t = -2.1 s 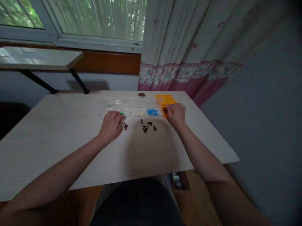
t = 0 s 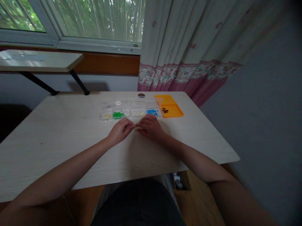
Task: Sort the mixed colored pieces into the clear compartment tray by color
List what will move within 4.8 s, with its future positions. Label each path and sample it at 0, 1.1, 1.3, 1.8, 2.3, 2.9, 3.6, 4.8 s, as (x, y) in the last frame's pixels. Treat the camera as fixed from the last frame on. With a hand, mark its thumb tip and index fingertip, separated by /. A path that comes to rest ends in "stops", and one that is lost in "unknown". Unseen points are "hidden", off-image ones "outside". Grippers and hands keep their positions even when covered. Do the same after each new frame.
small dark brown piece: (135, 126) (159, 109) (166, 108) hidden hidden hidden hidden hidden
small dark brown piece: hidden (130, 125) (130, 125) (130, 125) (134, 125) (136, 126) (167, 109) hidden
left hand: (134, 126)/(132, 128) (126, 125)/(128, 122) (127, 125)/(127, 124) (128, 123)/(127, 125) (133, 125)/(132, 128) (133, 125)/(134, 128) (130, 128)/(131, 125) (135, 125)/(132, 129)
right hand: (137, 131)/(135, 127) (161, 108)/(159, 109) (168, 106)/(166, 108) (162, 108)/(160, 109) (136, 131)/(133, 126) (140, 127)/(137, 126) (167, 106)/(168, 108) (138, 129)/(134, 126)

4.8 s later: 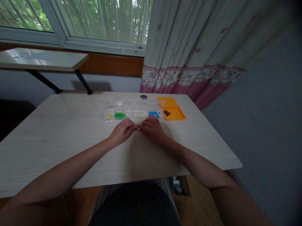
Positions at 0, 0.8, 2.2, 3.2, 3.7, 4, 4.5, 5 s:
small dark brown piece: (137, 127) (162, 109) hidden hidden hidden hidden hidden hidden
small dark brown piece: hidden (130, 134) (136, 129) (172, 106) hidden hidden hidden hidden
small dark brown piece: hidden (133, 129) (133, 129) (133, 129) (133, 129) (133, 128) (136, 130) (155, 113)
left hand: (136, 126)/(134, 130) (129, 136)/(131, 132) (136, 128)/(134, 130) (130, 129)/(128, 129) (131, 129)/(129, 129) (133, 126)/(131, 129) (135, 128)/(133, 132) (136, 131)/(134, 126)
right hand: (139, 130)/(136, 127) (164, 111)/(162, 110) (138, 131)/(135, 128) (175, 106)/(173, 106) (172, 107)/(171, 109) (149, 121)/(149, 119) (138, 132)/(134, 131) (157, 113)/(156, 113)

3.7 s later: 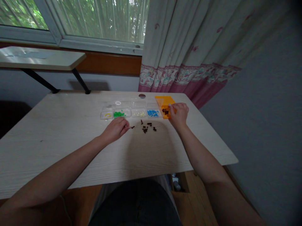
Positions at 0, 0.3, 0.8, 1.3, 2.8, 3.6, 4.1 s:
small dark brown piece: (132, 128) (132, 127) (134, 128) (154, 111) hidden hidden hidden
small dark brown piece: (134, 127) (134, 127) (134, 127) (134, 127) (135, 129) (135, 130) (143, 120)
left hand: (130, 128)/(127, 128) (132, 125)/(130, 128) (134, 127)/(132, 131) (134, 130)/(133, 125) (135, 130)/(134, 130) (135, 128)/(134, 131) (132, 125)/(134, 125)
right hand: (170, 105)/(169, 107) (148, 119)/(147, 118) (137, 131)/(133, 130) (155, 112)/(154, 111) (139, 133)/(135, 128) (138, 132)/(136, 131) (145, 121)/(144, 121)

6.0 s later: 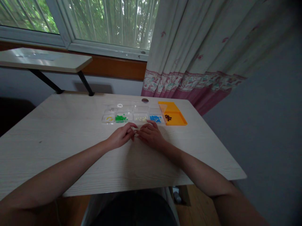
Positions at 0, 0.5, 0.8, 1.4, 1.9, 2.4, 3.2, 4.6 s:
small dark brown piece: (136, 132) (136, 135) (136, 134) (170, 117) hidden hidden hidden hidden
left hand: (135, 132)/(137, 128) (135, 135)/(138, 131) (135, 133)/(139, 130) (134, 135)/(139, 131) (135, 136)/(141, 132) (135, 136)/(139, 130) (135, 136)/(139, 133) (138, 143)/(138, 142)
right hand: (138, 137)/(134, 134) (138, 138)/(136, 136) (137, 137)/(136, 136) (171, 114)/(170, 116) (161, 119)/(158, 118) (148, 131)/(140, 127) (148, 123)/(143, 121) (149, 122)/(144, 122)

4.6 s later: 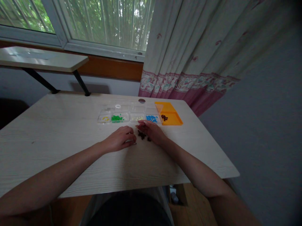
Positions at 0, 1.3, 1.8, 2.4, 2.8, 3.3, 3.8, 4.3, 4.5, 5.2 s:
small dark brown piece: hidden (135, 132) (152, 118) (166, 117) hidden hidden hidden hidden hidden hidden
small dark brown piece: hidden hidden hidden (135, 137) (135, 137) (135, 137) (135, 132) (167, 114) (166, 116) hidden
left hand: (135, 143)/(135, 142) (134, 135)/(133, 136) (134, 144)/(143, 135) (133, 140)/(135, 140) (133, 139)/(133, 137) (133, 136)/(131, 136) (132, 133)/(133, 133) (131, 137)/(131, 137) (131, 136)/(131, 136) (131, 132)/(131, 133)
right hand: (146, 122)/(141, 122) (137, 134)/(136, 135) (153, 118)/(152, 119) (167, 115)/(166, 116) (163, 114)/(161, 114) (141, 135)/(138, 132) (139, 133)/(138, 132) (169, 113)/(168, 114) (167, 115)/(167, 117) (134, 135)/(133, 132)

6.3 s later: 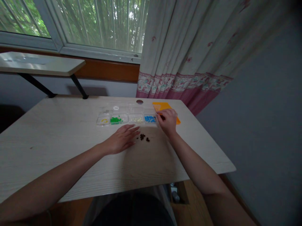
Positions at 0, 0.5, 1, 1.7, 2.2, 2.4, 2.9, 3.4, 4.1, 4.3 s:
small dark brown piece: (157, 114) (164, 116) hidden hidden hidden hidden hidden hidden hidden hidden
small dark brown piece: hidden (136, 137) (131, 138) (132, 133) (132, 134) (132, 133) (133, 133) (132, 133) (152, 117) (163, 117)
left hand: (134, 143)/(141, 133) (132, 140)/(137, 138) (132, 139)/(130, 135) (131, 134)/(130, 135) (131, 133)/(130, 136) (132, 134)/(130, 136) (131, 133)/(130, 136) (131, 133)/(130, 136) (131, 134)/(132, 135) (131, 136)/(133, 134)
right hand: (157, 114)/(156, 113) (165, 114)/(164, 116) (152, 119)/(151, 120) (135, 137)/(132, 134) (133, 136)/(132, 134) (134, 135)/(133, 133) (134, 136)/(132, 133) (133, 135)/(132, 134) (152, 118)/(152, 119) (163, 113)/(163, 117)

